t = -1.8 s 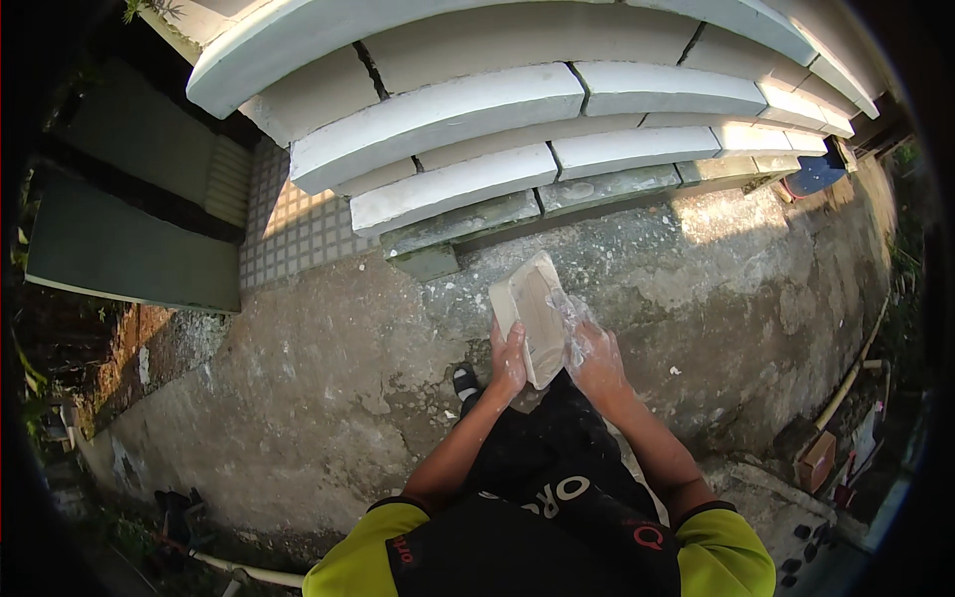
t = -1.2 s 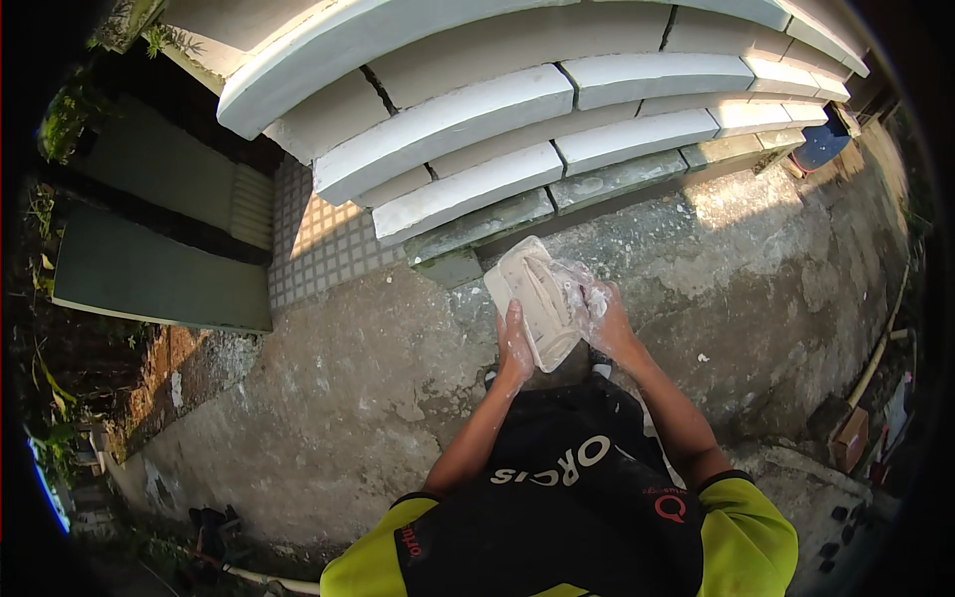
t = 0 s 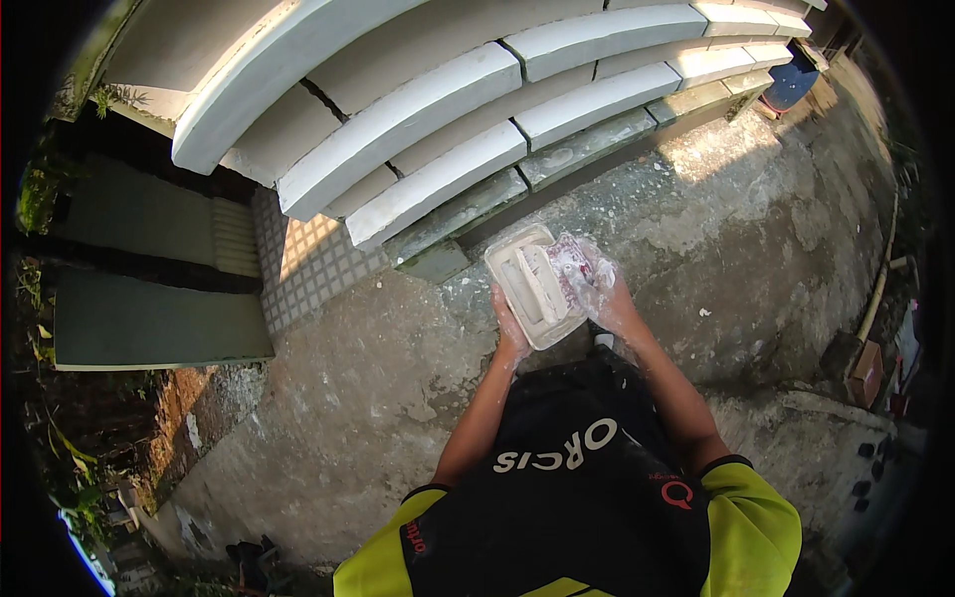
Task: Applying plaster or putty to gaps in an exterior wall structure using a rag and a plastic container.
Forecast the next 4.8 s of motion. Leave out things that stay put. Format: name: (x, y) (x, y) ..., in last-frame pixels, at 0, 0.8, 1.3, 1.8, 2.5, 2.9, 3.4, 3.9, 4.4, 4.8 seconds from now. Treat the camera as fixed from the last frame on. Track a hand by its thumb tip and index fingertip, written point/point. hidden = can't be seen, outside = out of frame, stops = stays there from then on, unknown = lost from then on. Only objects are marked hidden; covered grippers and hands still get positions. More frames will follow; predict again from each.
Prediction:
rectangular plastic container: (536, 287) (535, 295) (549, 301) (546, 313) (556, 319) (537, 302) (535, 296) (523, 294) (536, 304) (545, 308)
red plaster-covered putty scraper: (564, 273) (564, 277) (573, 284) (577, 284) (564, 305) (565, 292) (571, 295) (555, 301) (547, 302) (556, 287)
left hand: (490, 283)/(526, 263) (490, 293)/(524, 274) (509, 296)/(536, 279) (505, 299)/(537, 288) (510, 304)/(542, 292) (487, 300)/(524, 283) (488, 304)/(518, 278) (483, 313)/(508, 280) (489, 308)/(525, 285) (497, 301)/(528, 284)
right hand: (568, 276)/(569, 247) (570, 284)/(570, 253) (580, 307)/(575, 270) (586, 297)/(579, 260) (576, 307)/(572, 284) (587, 309)/(578, 285) (581, 299)/(575, 270) (565, 302)/(561, 276) (556, 313)/(552, 288) (567, 288)/(565, 260)

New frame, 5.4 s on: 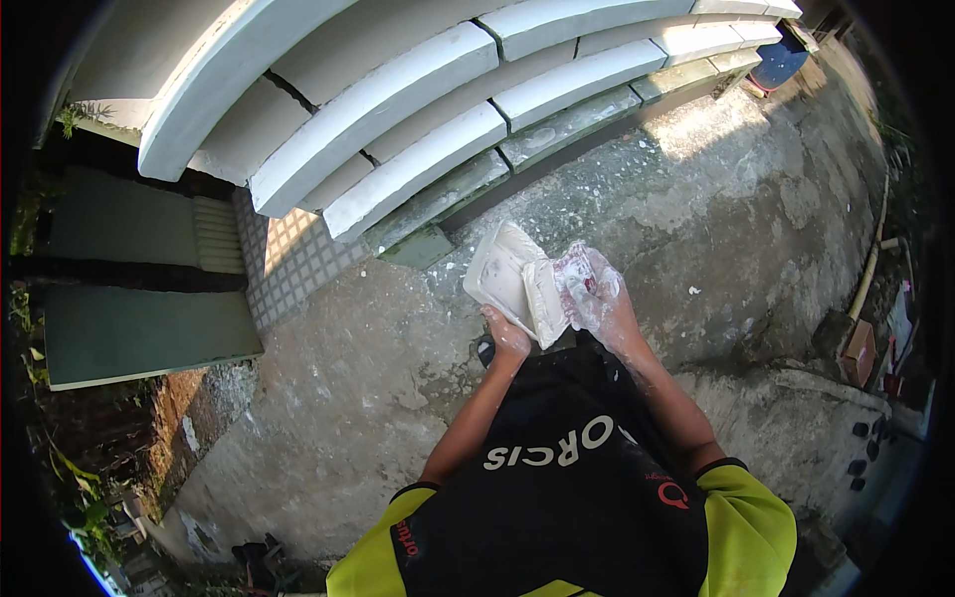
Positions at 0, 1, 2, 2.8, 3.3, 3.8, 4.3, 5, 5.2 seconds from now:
rectangular plastic container: (515, 285) (538, 302) (441, 350) (542, 329) (546, 327) (549, 324) (549, 324) (523, 338) (505, 349)
red plaster-covered putty scraper: (566, 284) (569, 259) (537, 258) (511, 91) (512, 80) (473, 100) (455, 96) (424, 127) (462, 127)
left hand: (475, 306)/(494, 270) (487, 303)/(519, 281) (406, 360)/(427, 338) (516, 325)/(536, 321) unknown
right hand: (571, 281)/(571, 261) (575, 263)/(581, 229) (550, 273)/(553, 248) (513, 96)/(518, 81) (512, 85)/(517, 70) (468, 110)/(473, 92) (459, 107)/(464, 88) (436, 143)/(437, 126) (460, 140)/(475, 125)

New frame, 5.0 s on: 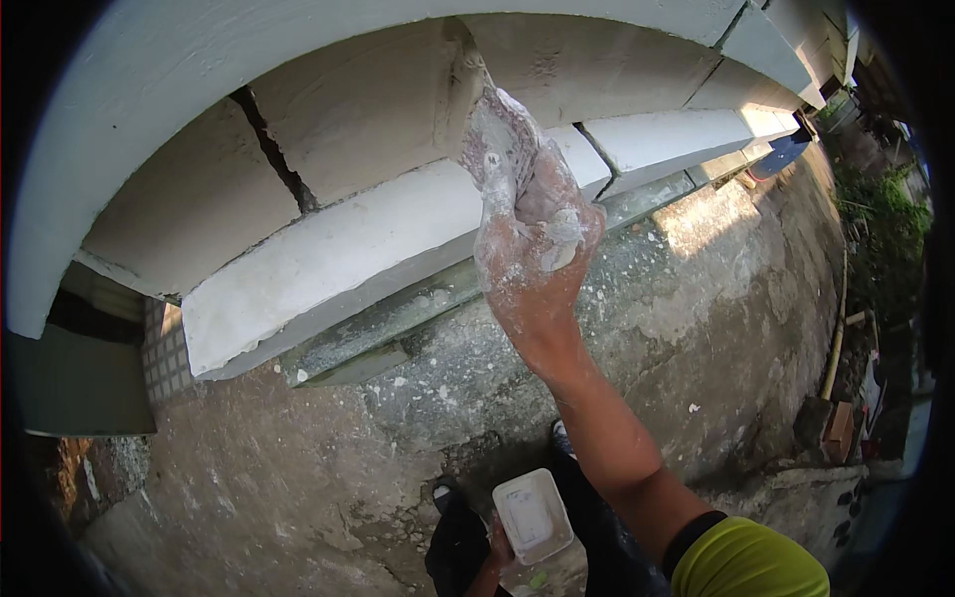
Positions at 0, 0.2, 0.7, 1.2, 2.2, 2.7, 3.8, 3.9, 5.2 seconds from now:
rectangular plastic container: (533, 516) (511, 538) (477, 560) (480, 578) hidden hidden (451, 561) (457, 561) (467, 555)
red plaster-covered putty scraper: (486, 119) (560, 155) (552, 105) (404, 130) (553, 79) (529, 86) (692, 112) (692, 111) (691, 91)
left hand: (491, 510)/(523, 498) (467, 530)/(502, 516) (436, 553)/(469, 540) (437, 570)/(470, 558) unknown
right hand: (511, 173)/(525, 127) (557, 186)/(585, 162) (525, 161)/(546, 134) (399, 240)/(408, 180) (549, 131)/(563, 113) (554, 143)/(564, 122) (707, 103)/(706, 104) (706, 98)/(704, 98) (709, 90)/(706, 102)

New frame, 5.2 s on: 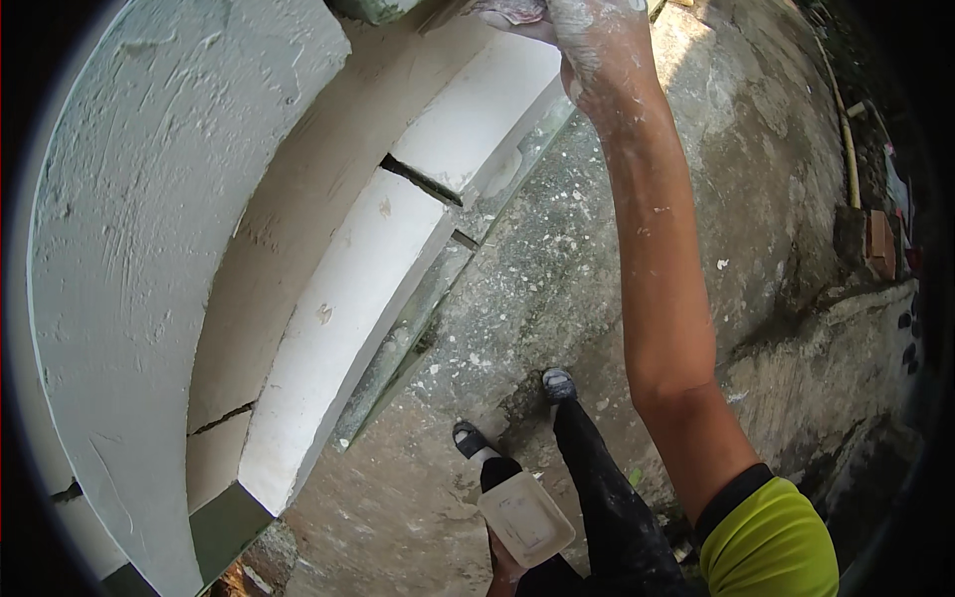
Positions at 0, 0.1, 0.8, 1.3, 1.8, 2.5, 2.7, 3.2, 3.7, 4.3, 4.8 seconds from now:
rectangular plastic container: (527, 519) (526, 520) (519, 525) hidden hidden (540, 460) (541, 459) (540, 450) (541, 446) (542, 445) hidden
red plaster-covered putty scraper: (492, 13) (536, 39) (505, 68) (478, 82) (404, 116) (203, 389) (285, 256) (365, 170) (480, 21) outside outside
right hand: outside/(524, 13) (525, 5)/(530, 25) (481, 31)/(490, 47) (484, 81)/(486, 85) (406, 160)/(421, 107) (287, 422)/(243, 422) (331, 295)/(287, 265) (401, 230)/(388, 169) (464, 50)/(474, 4) outside outside

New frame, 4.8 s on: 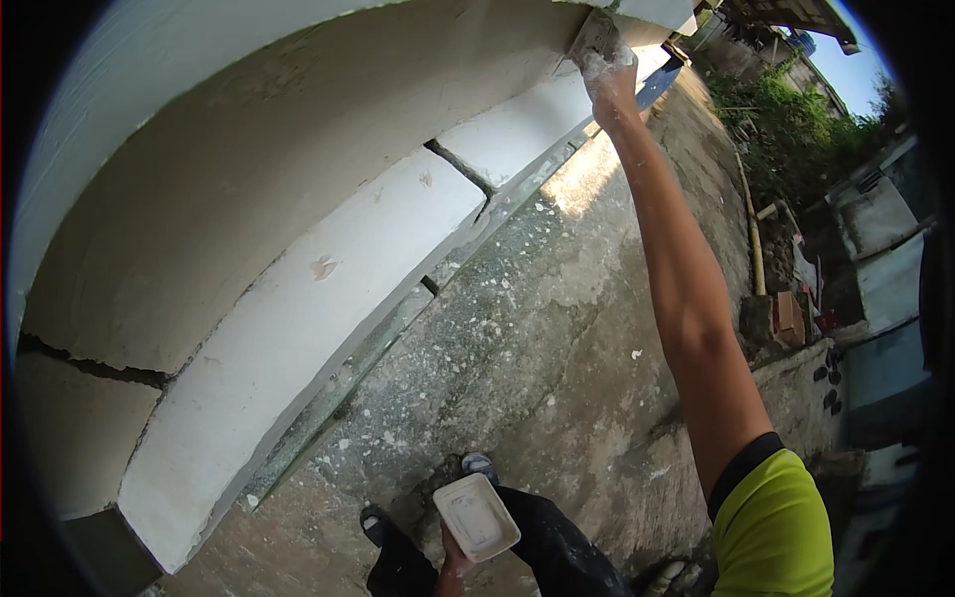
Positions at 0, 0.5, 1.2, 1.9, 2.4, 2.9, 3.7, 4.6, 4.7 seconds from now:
rectangular plastic container: hidden hidden hidden (458, 575) outside outside outside outside outside
red plaster-covered putty scraper: (592, 40) (599, 42) (487, 75) (317, 224) (131, 390) (324, 169) (449, 117) (505, 87) (524, 97)
right hand: (584, 58)/(585, 44) (594, 65)/(595, 51) (494, 111)/(500, 83) (376, 341)/(363, 273) (212, 459)/(177, 403) (357, 271)/(397, 201) (502, 87)/(493, 94) (528, 52)/(516, 61) (550, 65)/(533, 76)

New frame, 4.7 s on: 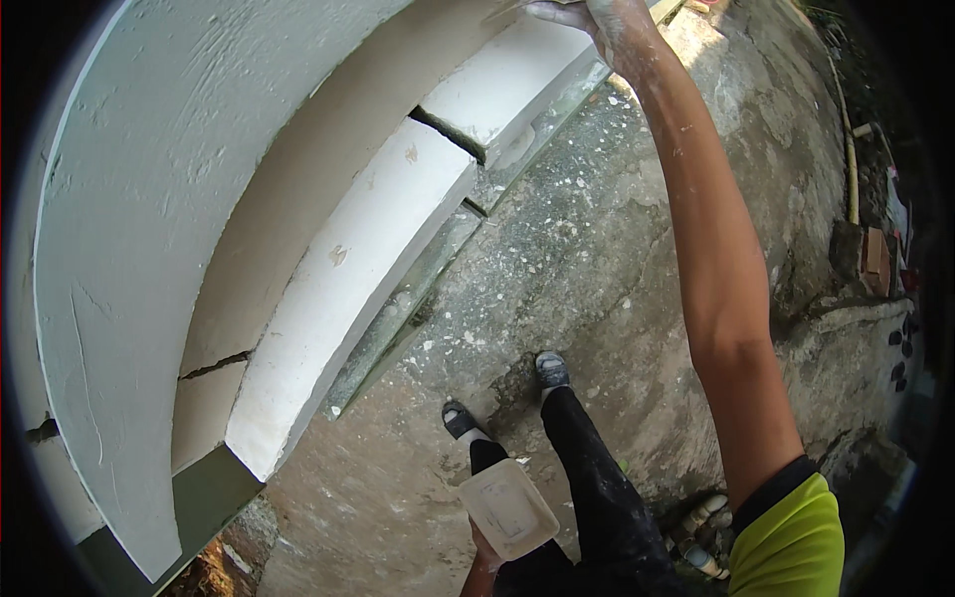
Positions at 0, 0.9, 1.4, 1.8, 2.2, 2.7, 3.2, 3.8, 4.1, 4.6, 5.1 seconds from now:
rectangular plastic container: (509, 509) (518, 496) (524, 489) (540, 409) (535, 392) (535, 408) (517, 492) (496, 500) (490, 499) (490, 501) (478, 505)
red plaster-covered putty scraper: (543, 12) (539, 7) (472, 28) (416, 15) outside (244, 336) (212, 397) (290, 308) (212, 408) (226, 270) (258, 211)
right hand: outside (519, 82)/(534, 25) (507, 100)/(501, 42) (490, 92)/(473, 40) outside (326, 361)/(287, 344) (261, 432)/(223, 415) (312, 389)/(275, 363) (277, 433)/(240, 418) (255, 353)/(223, 326) (287, 303)/(264, 249)

